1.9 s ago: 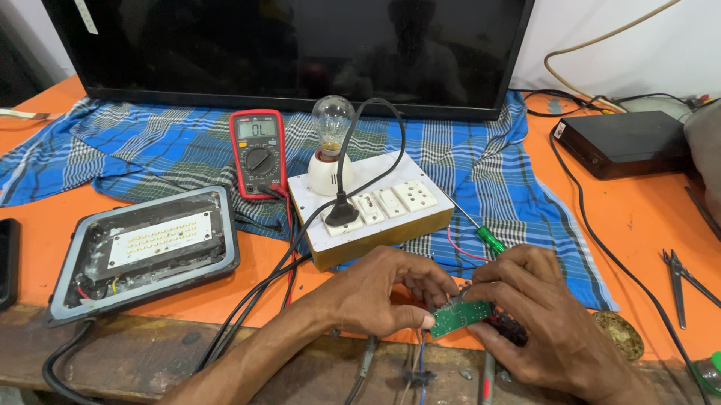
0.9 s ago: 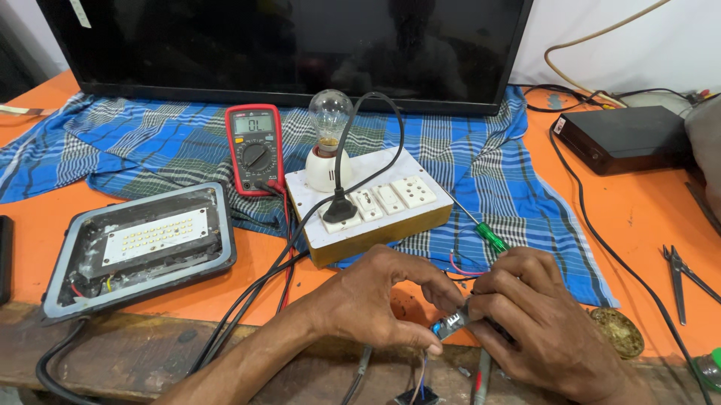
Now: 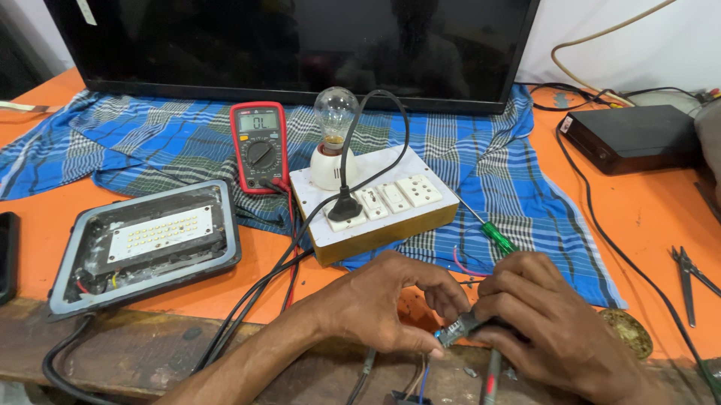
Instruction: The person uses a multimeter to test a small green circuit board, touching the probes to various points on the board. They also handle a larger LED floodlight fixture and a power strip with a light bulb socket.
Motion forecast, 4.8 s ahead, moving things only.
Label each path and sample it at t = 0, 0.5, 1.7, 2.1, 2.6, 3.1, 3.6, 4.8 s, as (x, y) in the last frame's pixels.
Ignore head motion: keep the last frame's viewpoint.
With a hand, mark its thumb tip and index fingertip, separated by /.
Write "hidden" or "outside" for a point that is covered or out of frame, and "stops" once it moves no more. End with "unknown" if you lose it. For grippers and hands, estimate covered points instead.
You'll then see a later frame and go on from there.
small green circuit board with wires: (460, 327) (466, 316) (477, 319) (475, 326) (481, 326) (483, 326) (482, 327) (478, 329)
red and grey multimeter probe: (492, 376) (490, 386) (610, 339) (575, 364) (548, 404) (544, 402) outside (560, 386)
left hand: (436, 357)/(462, 314) (429, 325)/(452, 299) (453, 358)/(466, 313) (450, 370)/(472, 319) (452, 370)/(478, 317) stops
right hand: (476, 341)/(483, 316) (496, 404)/(481, 371) (595, 325)/(638, 311) (535, 354)/(571, 341) (551, 398)/outside (543, 395)/outside (495, 388)/(511, 376) (517, 369)/(531, 366)

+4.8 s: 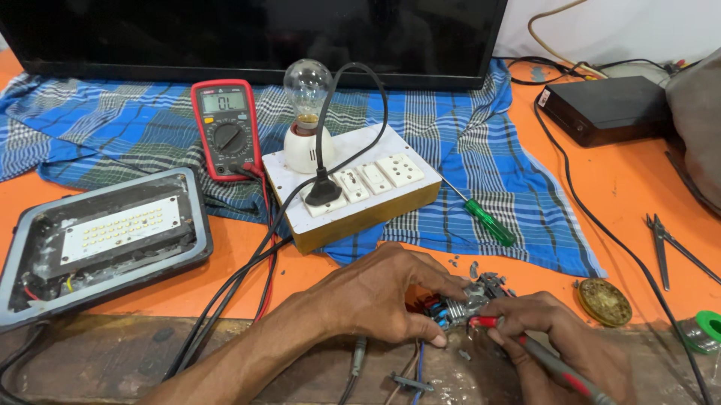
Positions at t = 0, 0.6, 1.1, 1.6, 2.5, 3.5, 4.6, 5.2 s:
red and grey multimeter probe: (543, 357) (521, 377) (511, 371) (535, 345) (545, 350) (531, 307) (549, 325) (531, 314)
right hand: (501, 343)/(514, 340) (507, 356)/(529, 365) (491, 348)/(503, 350) (497, 320)/(510, 316) (495, 319)/(514, 323) (487, 308)/(501, 300) (487, 312)/(512, 305) (477, 308)/(497, 303)

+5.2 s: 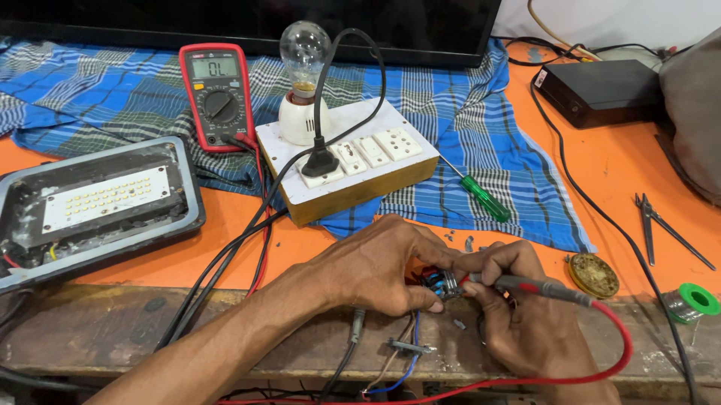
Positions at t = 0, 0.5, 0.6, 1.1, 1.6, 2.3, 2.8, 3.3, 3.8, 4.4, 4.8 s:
red and grey multimeter probe: (525, 286) (534, 282) (525, 289) (540, 278) (516, 314) (519, 283) (531, 282) (536, 286) (521, 281) (516, 303) (517, 317)

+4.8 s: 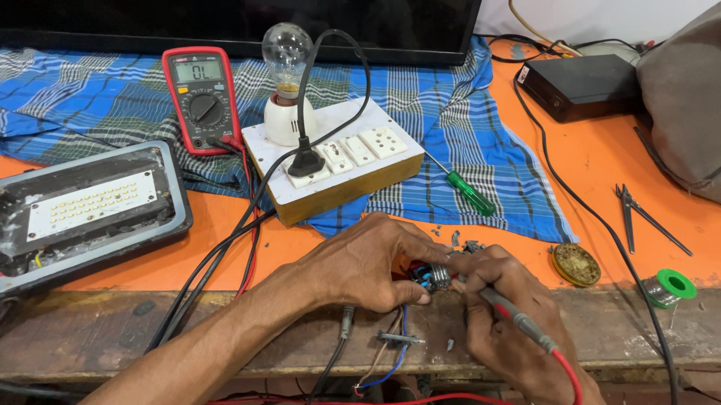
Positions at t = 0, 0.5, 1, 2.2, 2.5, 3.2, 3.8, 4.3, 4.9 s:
small green circuit board with wires: (442, 276) (441, 274) (442, 275) (451, 272) (451, 272) (451, 272) (452, 272) (454, 269) (456, 267)
red and grey multimeter probe: (504, 308) (498, 309) (504, 272) (572, 269) (577, 273) (569, 300) (562, 309) (546, 341) (531, 347)
black and grey multimeter probe: (348, 315) (348, 315) (348, 315) (348, 315) (369, 299) (413, 216) (404, 242) (414, 251) (423, 259)
left hand: (418, 304)/(461, 261) (423, 303)/(477, 263) (418, 304)/(460, 258) (334, 285)/(380, 275) (345, 315)/(359, 308) (413, 222)/(429, 229) (429, 270)/(430, 259) (436, 280)/(429, 266) (438, 282)/(434, 268)
right hand: (463, 282)/(479, 278) (469, 288)/(473, 280) (464, 277)/(476, 269) (504, 262)/(537, 252) (508, 266)/(538, 255) (507, 265)/(508, 245) (494, 284)/(494, 269) (495, 297)/(495, 287) (486, 312)/(490, 297)

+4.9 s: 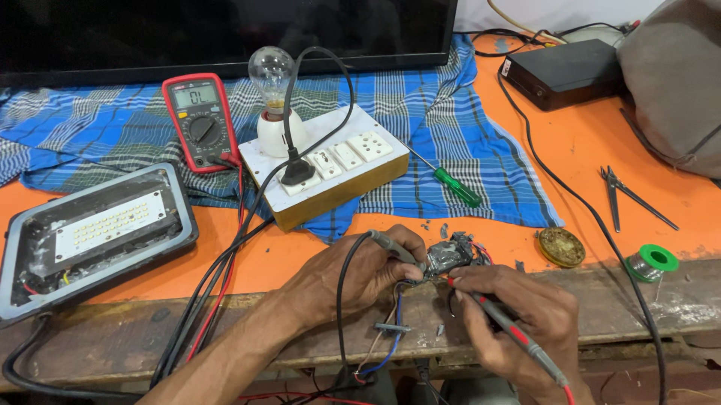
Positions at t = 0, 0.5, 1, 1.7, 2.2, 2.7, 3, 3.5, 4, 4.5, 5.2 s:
red and grey multimeter probe: (507, 325) (504, 326) (504, 327) (503, 329) (504, 331) (501, 336) stops

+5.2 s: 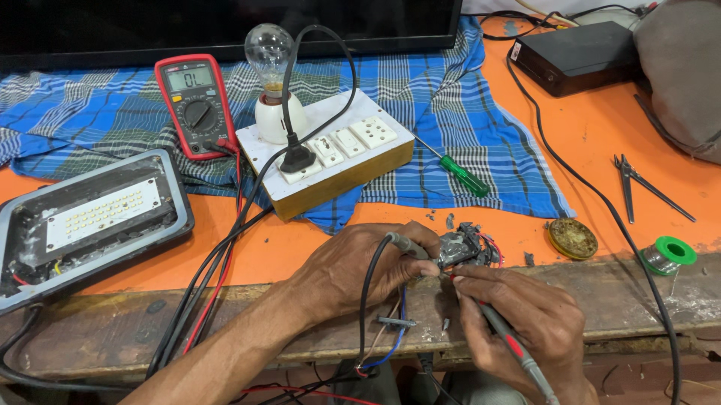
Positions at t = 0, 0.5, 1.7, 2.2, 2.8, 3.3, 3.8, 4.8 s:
red and grey multimeter probe: (506, 336) (507, 338) (514, 334) (516, 310) (469, 297) (515, 275) (491, 280) (491, 280)
black and grey multimeter probe: (411, 246) (411, 245) (365, 270) hidden hidden (354, 250) (393, 250) (512, 292)
left hand: (435, 268)/(432, 248) (435, 265)/(434, 247) (353, 245)/(382, 217) (428, 283)/(414, 251) (433, 289)/(407, 249) (313, 221)/(368, 150) (374, 233)/(387, 226) (431, 272)/(420, 223)
right hand: (465, 292)/(466, 282) (467, 293)/(467, 281) (475, 286)/(477, 272) (478, 272)/(482, 257) (458, 277)/(459, 260) (496, 286)/(500, 230) (542, 271)/(546, 228) (501, 292)/(516, 299)

